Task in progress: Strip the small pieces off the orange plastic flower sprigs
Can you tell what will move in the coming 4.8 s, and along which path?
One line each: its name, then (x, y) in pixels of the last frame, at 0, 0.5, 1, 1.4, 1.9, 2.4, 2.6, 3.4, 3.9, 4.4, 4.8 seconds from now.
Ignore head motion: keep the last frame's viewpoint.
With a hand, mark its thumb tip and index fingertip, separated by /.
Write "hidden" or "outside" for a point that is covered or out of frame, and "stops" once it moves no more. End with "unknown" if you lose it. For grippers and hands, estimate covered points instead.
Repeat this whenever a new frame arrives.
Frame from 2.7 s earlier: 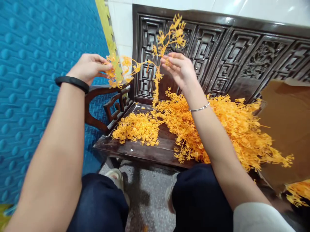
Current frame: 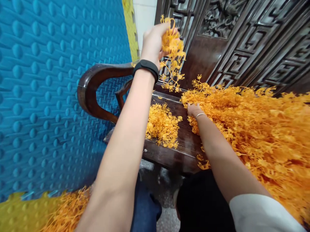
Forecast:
orange plastic flower sprig: (172, 53) (187, 44) (184, 71) (183, 85) (181, 67) (195, 45) (173, 75) (168, 156) (122, 157) (145, 173) (152, 183)
left hand: (167, 23)/(172, 24) (180, 13)/(186, 13) unknown
right hand: (185, 109)/(186, 105) (188, 104)/(185, 97) (182, 70)/(170, 77) (201, 52)/(187, 54) (196, 45)/(179, 37) (202, 56)/(182, 43) (230, 43)/(202, 42) (218, 127)/(214, 132) (176, 125)/(179, 130) (161, 165)/(168, 170) (182, 177)/(191, 184)

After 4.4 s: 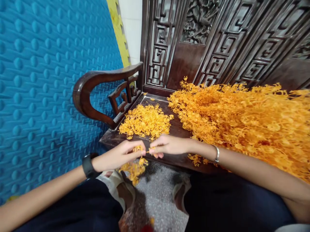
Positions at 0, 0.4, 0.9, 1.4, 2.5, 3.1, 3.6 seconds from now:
orange plastic flower sprig: (136, 164) (142, 171) (141, 156) (144, 162) (156, 164) (154, 157) (154, 163)
left hand: (148, 153)/(144, 158) (142, 167)/(146, 173) (147, 153)/(148, 152) (152, 162)/(150, 165) (164, 168)/(164, 174) (161, 156)/(160, 158) (162, 154)/(161, 163)
right hand: (149, 155)/(157, 160) (167, 162)/(175, 168) (166, 127)/(168, 114) (153, 159)/(157, 167) (162, 165)/(158, 159) (165, 142)/(170, 145) (176, 128)/(173, 127)

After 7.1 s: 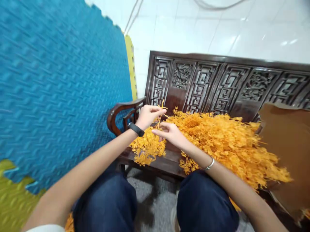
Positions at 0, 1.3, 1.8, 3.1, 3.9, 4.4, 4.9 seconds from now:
orange plastic flower sprig: (151, 137) (151, 137) (146, 135) (142, 151) (138, 147) (141, 148) (140, 141)
left hand: (168, 112)/(164, 116) (156, 123)/(158, 125) (148, 125)/(142, 126) (144, 137)/(142, 142) (144, 138)/(141, 145) (145, 136)/(146, 139) (149, 132)/(146, 137)
right hand: (151, 133)/(156, 134) (155, 124)/(154, 124) (152, 126)/(151, 128) (151, 134)/(154, 134) (158, 133)/(159, 134) (145, 141)/(149, 142) (150, 134)/(153, 137)

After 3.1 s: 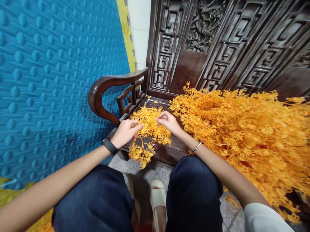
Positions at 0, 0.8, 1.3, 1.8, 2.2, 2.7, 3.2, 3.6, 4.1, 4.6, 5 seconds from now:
orange plastic flower sprig: (141, 143) (135, 140) (140, 140) (138, 133) (137, 143) (137, 137) (135, 141) (121, 139) (132, 132) (142, 126) (145, 134)
left hand: (144, 125)/(141, 131) (144, 128)/(139, 137) (145, 124)/(147, 128) (151, 120)/(145, 126) (149, 126)/(141, 132) (150, 126)/(147, 135) (150, 126)/(146, 135) (133, 124)/(134, 129) (142, 124)/(144, 123) (145, 113)/(145, 113) (152, 129)/(148, 129)
right hand: (154, 120)/(158, 119) (163, 118)/(164, 119) (144, 132)/(150, 132) (151, 122)/(156, 126) (155, 124)/(160, 128) (160, 120)/(163, 124) (162, 119)/(166, 122) (169, 116)/(172, 116) (142, 136)/(142, 133) (149, 126)/(148, 125) (152, 121)/(149, 122)

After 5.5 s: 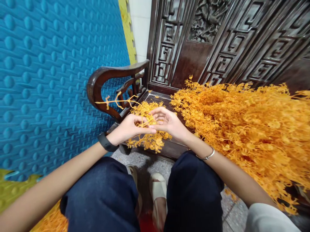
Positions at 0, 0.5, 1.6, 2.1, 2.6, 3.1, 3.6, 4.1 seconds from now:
orange plastic flower sprig: (144, 126) (146, 134) (131, 135) (142, 117) (140, 115) (144, 124) (134, 124) (138, 125)
left hand: (156, 132)/(151, 131) (156, 132)/(151, 128) (144, 126)/(140, 133) (149, 112)/(151, 111) (153, 115)/(151, 112) (148, 120)/(141, 125) (140, 118)/(138, 121) (143, 121)/(141, 126)
right hand: (149, 128)/(151, 115) (151, 129)/(157, 123) (168, 114)/(170, 115) (153, 117)/(154, 117) (152, 122)/(149, 121) (164, 108)/(164, 108) (177, 103)/(179, 103) (188, 98)/(190, 100)

